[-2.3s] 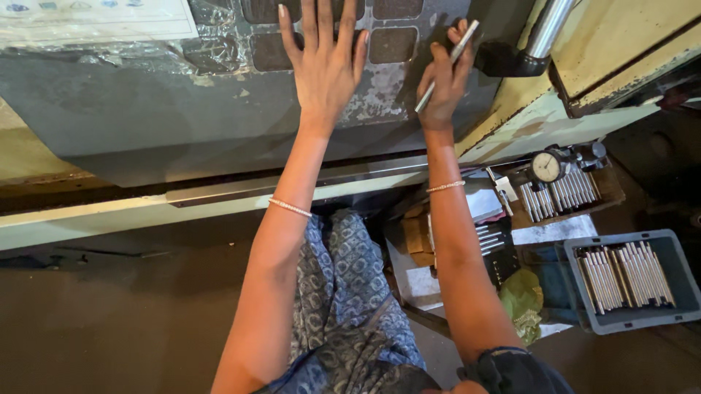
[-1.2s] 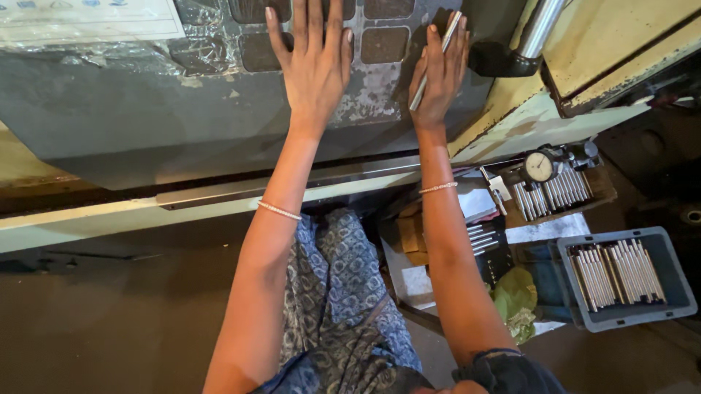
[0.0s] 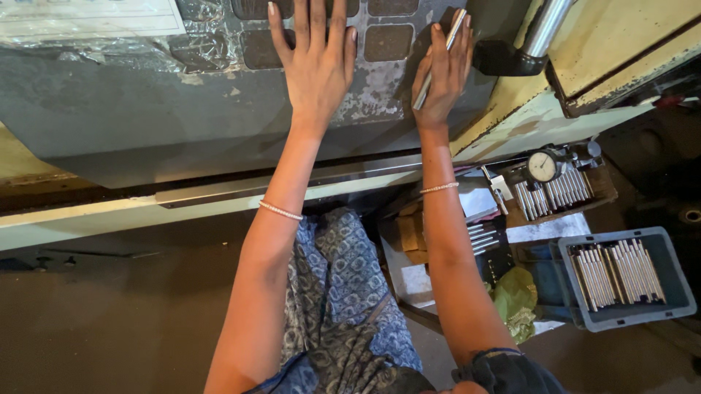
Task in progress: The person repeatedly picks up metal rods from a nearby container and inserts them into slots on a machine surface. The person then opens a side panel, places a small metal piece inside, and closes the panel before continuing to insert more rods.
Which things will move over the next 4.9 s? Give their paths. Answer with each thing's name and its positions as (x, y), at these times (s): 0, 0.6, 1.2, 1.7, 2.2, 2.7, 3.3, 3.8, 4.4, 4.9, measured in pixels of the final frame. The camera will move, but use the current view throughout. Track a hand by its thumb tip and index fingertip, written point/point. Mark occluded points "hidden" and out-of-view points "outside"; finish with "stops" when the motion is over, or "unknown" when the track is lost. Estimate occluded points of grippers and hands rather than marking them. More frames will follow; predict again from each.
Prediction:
left hand: (350, 28)/outside (354, 27)/outside (352, 27)/outside (350, 27)/outside (351, 27)/outside (355, 25)/outside (354, 25)/outside (348, 26)/outside (335, 30)/outside (341, 28)/outside

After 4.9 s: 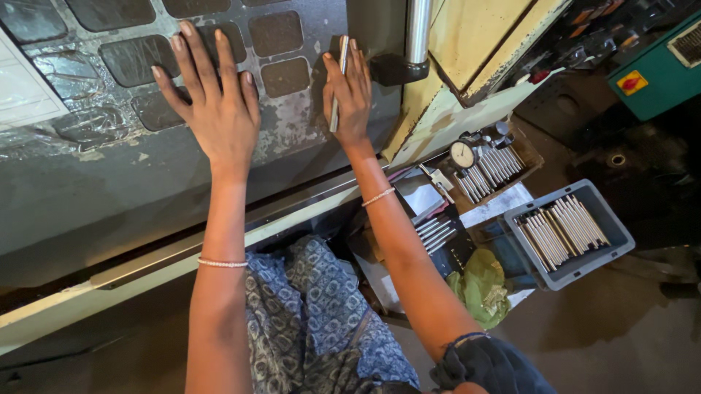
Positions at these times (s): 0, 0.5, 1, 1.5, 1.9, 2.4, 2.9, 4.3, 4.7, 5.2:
steel rod: (340, 83) (342, 83) (346, 82) (348, 81) (348, 80) (349, 79) (349, 79) (349, 80) (349, 80) (366, 134)
left hand: (243, 71)/(217, 33) (248, 71)/(222, 32) (251, 70)/(227, 30) (251, 70)/(230, 29) (255, 67)/(231, 28) (253, 67)/(233, 28) (254, 68)/(234, 31) (255, 69)/(235, 32) (254, 71)/(235, 35) (251, 76)/(232, 43)
right hand: (333, 78)/(329, 54) (336, 76)/(332, 54) (340, 75)/(336, 52) (342, 75)/(337, 52) (342, 74)/(338, 53) (341, 73)/(338, 52) (341, 72)/(338, 51) (339, 73)/(336, 53) (342, 72)/(339, 52) (382, 116)/(354, 119)

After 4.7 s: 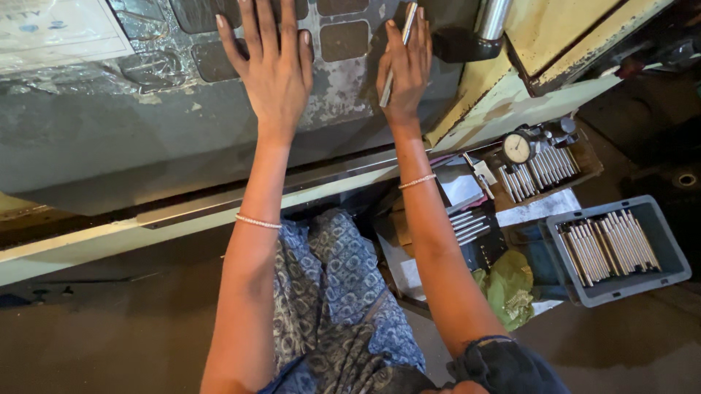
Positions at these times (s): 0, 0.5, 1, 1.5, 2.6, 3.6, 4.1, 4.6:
steel rod: (399, 55) (408, 116) (399, 127) (412, 92) (357, 93) (387, 84) (390, 93) (373, 93)
left hand: (299, 35)/outside (296, 40)/(281, 1) (297, 36)/outside (289, 45)/outside stops
right hand: (393, 45)/(392, 22) (428, 99)/(398, 99) (403, 99)/(402, 123) (415, 78)/(427, 49) (348, 83)/(363, 59) (379, 66)/(394, 45) (382, 74)/(392, 59) (367, 72)/(370, 56)

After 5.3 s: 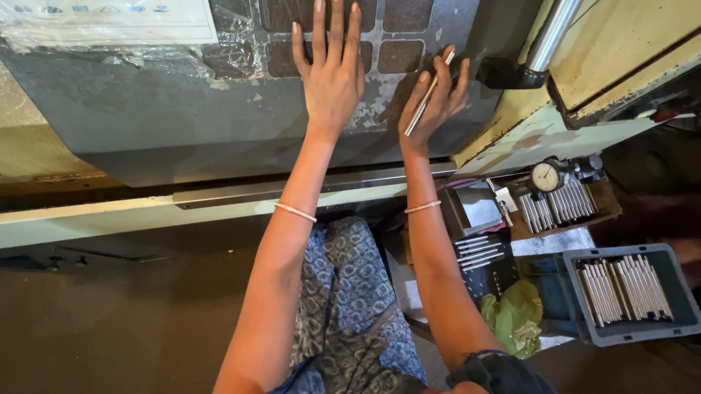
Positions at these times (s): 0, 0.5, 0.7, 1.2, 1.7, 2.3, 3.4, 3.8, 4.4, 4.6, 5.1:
steel rod: (429, 93) (448, 150) (443, 164) (462, 185) (520, 190) (519, 177) (368, 135) (301, 76) outside outside outside
grey sliding machine door with handle: (287, 97) (287, 97) (287, 97) (287, 97) (298, 100) (289, 100) outside outside outside outside outside
left hand: (351, 53)/(353, 5) (361, 58)/(364, 16) (360, 57)/(363, 19) (397, 78)/(422, 43) outside/(596, 12) (599, 7)/(574, 12) (152, 4)/(149, 4) outside outside outside outside
right hand: (423, 75)/(436, 59) (461, 130)/(448, 130) (459, 149)/(436, 151) (470, 172)/(458, 171) (531, 181)/(519, 171) (528, 164)/(515, 166) (372, 115)/(358, 123) (307, 32)/(288, 58) outside outside outside

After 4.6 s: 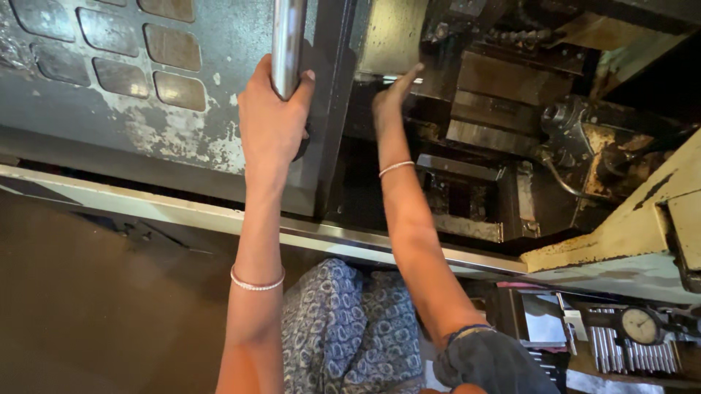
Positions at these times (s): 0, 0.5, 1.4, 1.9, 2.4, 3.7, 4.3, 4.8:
steel rod: (402, 80) (377, 71) (368, 69) (371, 68) (370, 68) hidden hidden hidden
steel rod: hidden hidden (390, 73) (398, 72) (396, 75) (456, 254) (608, 324) outside
grey sliding machine door with handle: (88, 115) (92, 110) (93, 113) (112, 111) (106, 113) (136, 167) (299, 186) (388, 192)
left hand: (309, 72)/(295, 68) (313, 70)/(299, 69) (306, 69)/(292, 74) (317, 68)/(300, 68) (316, 69)/(298, 72) (367, 120)/(354, 115) (601, 192)/(566, 191) outside/(688, 204)
right hand: (436, 41)/(415, 50) (387, 29)/(370, 42) (371, 50)/(377, 51) (378, 49)/(383, 48) (378, 51)/(384, 49) (440, 216)/(448, 221) (579, 286)/(585, 293) outside

